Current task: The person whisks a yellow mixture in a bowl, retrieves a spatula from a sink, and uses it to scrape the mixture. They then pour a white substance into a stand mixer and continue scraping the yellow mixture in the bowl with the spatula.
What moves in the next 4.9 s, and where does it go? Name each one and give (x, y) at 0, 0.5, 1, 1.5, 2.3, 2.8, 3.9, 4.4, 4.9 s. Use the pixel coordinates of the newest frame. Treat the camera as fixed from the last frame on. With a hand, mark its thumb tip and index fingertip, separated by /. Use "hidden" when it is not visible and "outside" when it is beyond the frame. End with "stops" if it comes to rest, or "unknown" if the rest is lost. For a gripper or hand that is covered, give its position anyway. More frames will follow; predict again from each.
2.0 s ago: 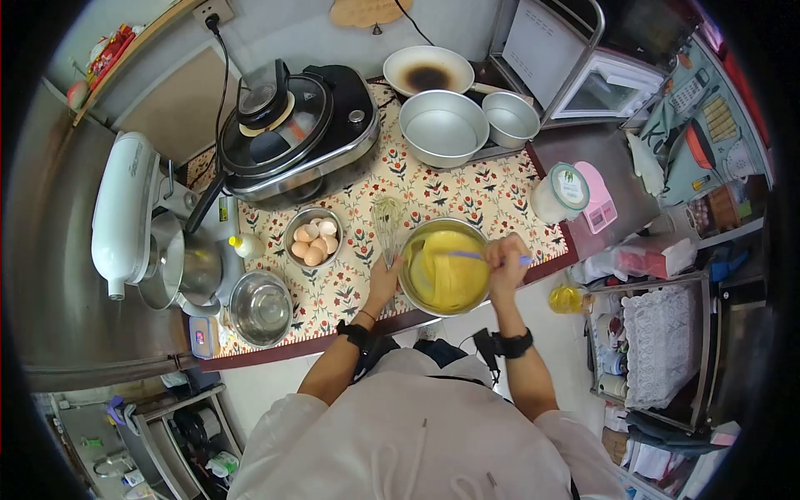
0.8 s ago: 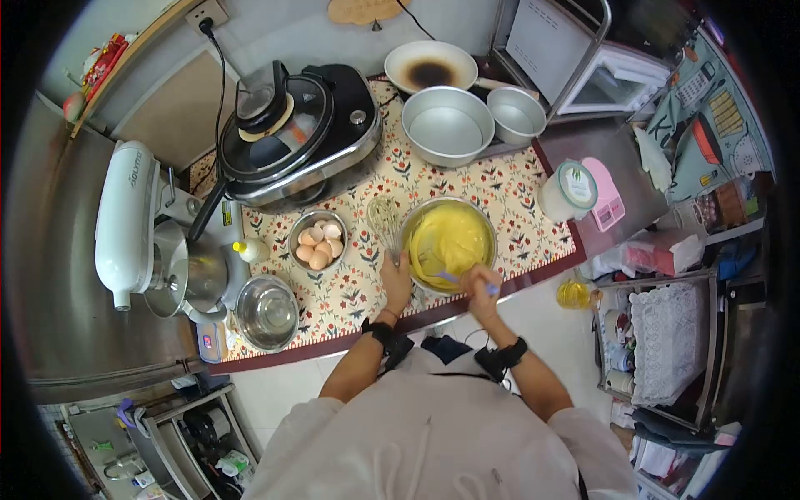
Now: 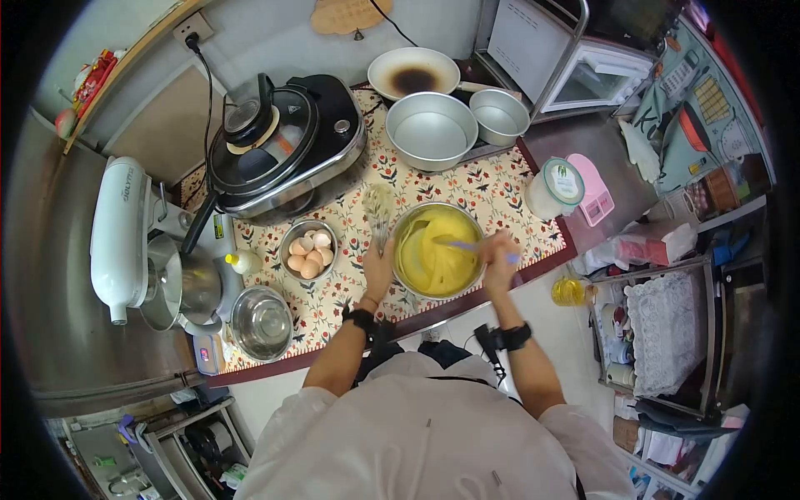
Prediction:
purple-handled spatula: (472, 247) (457, 257) (462, 275) (501, 247) (438, 275) (453, 290) (464, 237) (486, 231) (495, 237)
wire whisk: (379, 216) (376, 241) (375, 240) (380, 215) (387, 218) (388, 220) (384, 222) (383, 224) (379, 235)
left hand: (391, 242)/(386, 241) (394, 264)/(393, 263) (393, 260)/(394, 263) (390, 239)/(388, 238) (392, 242)/(387, 246) (391, 246)/(387, 249) (391, 248)/(387, 245) (394, 252)/(390, 249) (397, 258)/(393, 258)
right hand: (496, 245)/(492, 260) (475, 256)/(472, 266) (483, 261)/(481, 276) (542, 233)/(538, 248) (432, 302)/(437, 302) (462, 278)/(464, 288) (492, 208)/(488, 227) (522, 209)/(513, 226) (533, 219)/(527, 232)

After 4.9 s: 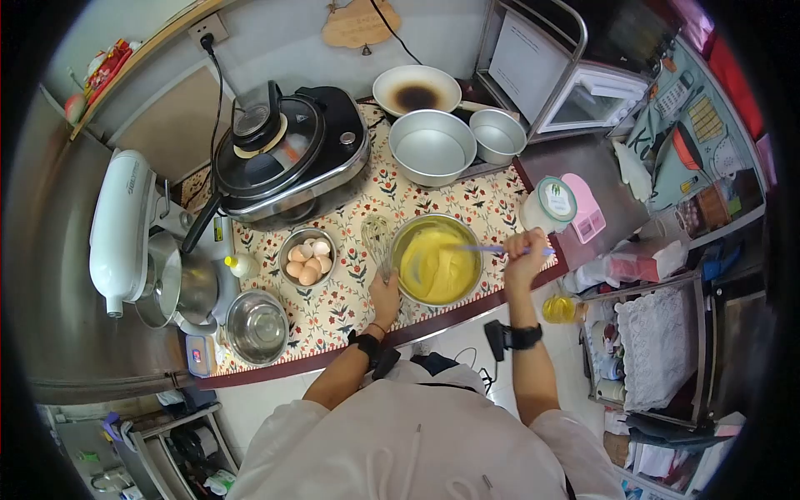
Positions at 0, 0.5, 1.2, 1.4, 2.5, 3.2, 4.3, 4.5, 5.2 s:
steel bowl of yellow batter: (436, 260) (433, 283) (426, 272) (427, 270) (426, 264) stops
purple-handled spatula: (491, 249) (476, 263) (459, 276) (426, 300) (438, 280) (444, 259) (445, 291) (426, 244) (472, 268)
wire whisk: (379, 245) (399, 224) (377, 231) (377, 231) (371, 238) stops
left hand: (395, 268)/(391, 268) (397, 249)/(393, 246) (383, 255)/(379, 252) (383, 255)/(379, 257) stops
right hand: (527, 233)/(521, 245) (508, 239)/(505, 254) (472, 256)/(473, 273) (439, 291)/(439, 302) (457, 258)/(457, 273) (461, 259)/(456, 273) (460, 267)/(458, 284) (431, 212)/(435, 232) (486, 241)/(485, 252)

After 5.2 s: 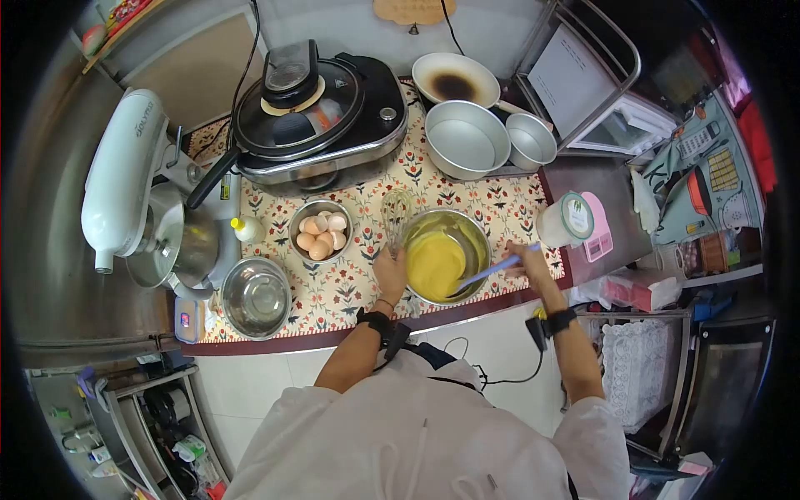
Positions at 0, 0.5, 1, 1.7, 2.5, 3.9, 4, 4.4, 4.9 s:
purple-handled spatula: (491, 269) (478, 261) (513, 279) (471, 261) (466, 297) (483, 288) (484, 271) (488, 266) (484, 262)
wire whisk: (395, 221) (398, 220) (398, 221) (399, 220) (402, 220) (411, 225) stops
right hand: (510, 244)/(507, 255) (512, 266)/(503, 266) (532, 280)/(523, 279) (474, 271)/(477, 266) (469, 292)/(470, 307) (499, 266)/(494, 282) (497, 265)/(492, 282) (504, 246)/(501, 267) (501, 250)/(497, 269)

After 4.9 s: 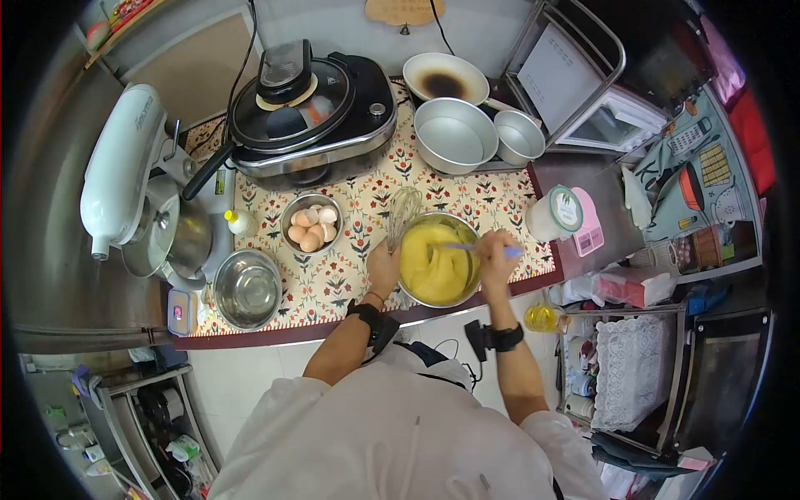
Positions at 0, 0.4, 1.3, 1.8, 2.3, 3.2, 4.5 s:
purple-handled spatula: (470, 247) (472, 257) (484, 264) (498, 272) (502, 242) (468, 236) (465, 297)
right hand: (486, 236)/(482, 255) (484, 232)/(487, 252) (497, 234)/(499, 251) (535, 251)/(531, 268) (547, 240)/(537, 250) (503, 218)/(500, 233) (489, 288)/(478, 290)

